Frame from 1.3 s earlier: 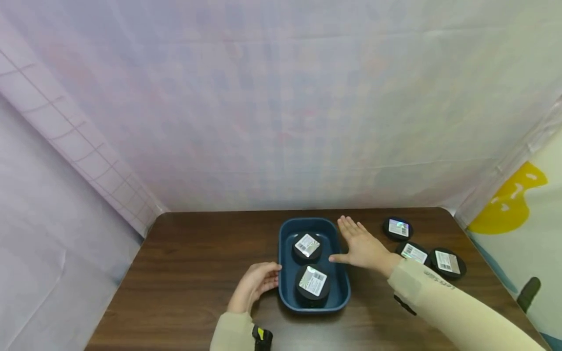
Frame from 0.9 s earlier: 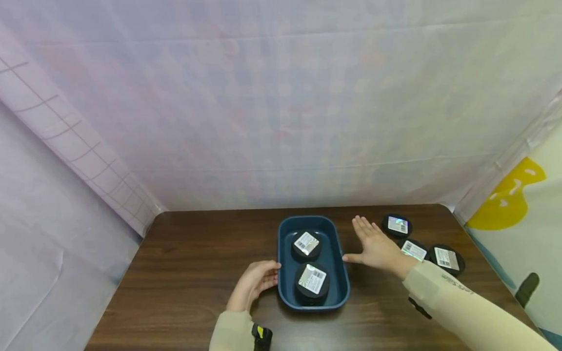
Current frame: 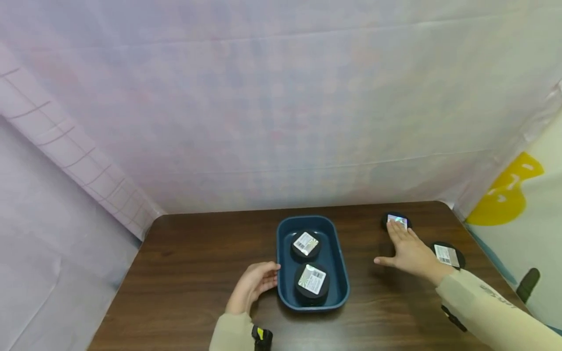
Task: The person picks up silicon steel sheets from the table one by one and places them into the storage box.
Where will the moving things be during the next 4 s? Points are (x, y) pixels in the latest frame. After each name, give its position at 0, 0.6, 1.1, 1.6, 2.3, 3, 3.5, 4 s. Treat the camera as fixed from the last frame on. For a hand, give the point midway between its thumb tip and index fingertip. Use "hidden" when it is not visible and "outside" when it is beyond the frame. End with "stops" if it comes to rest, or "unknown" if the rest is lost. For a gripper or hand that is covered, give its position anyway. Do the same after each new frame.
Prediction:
right hand: (378, 241) (397, 243) (407, 246) (407, 247) (401, 246) stops

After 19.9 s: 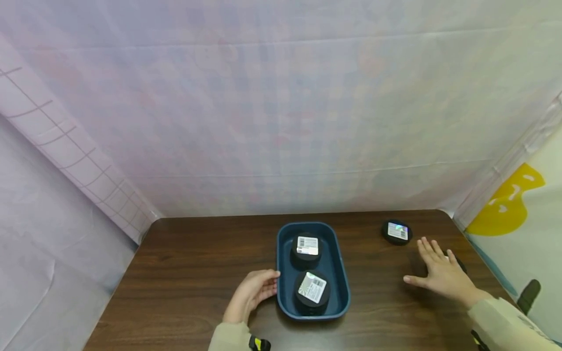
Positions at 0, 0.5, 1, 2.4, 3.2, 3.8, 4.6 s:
round black disc with white label: (458, 265) (458, 265) (458, 265) (458, 265) (443, 260) stops
right hand: (408, 257) (422, 261) (430, 260) (437, 260) stops

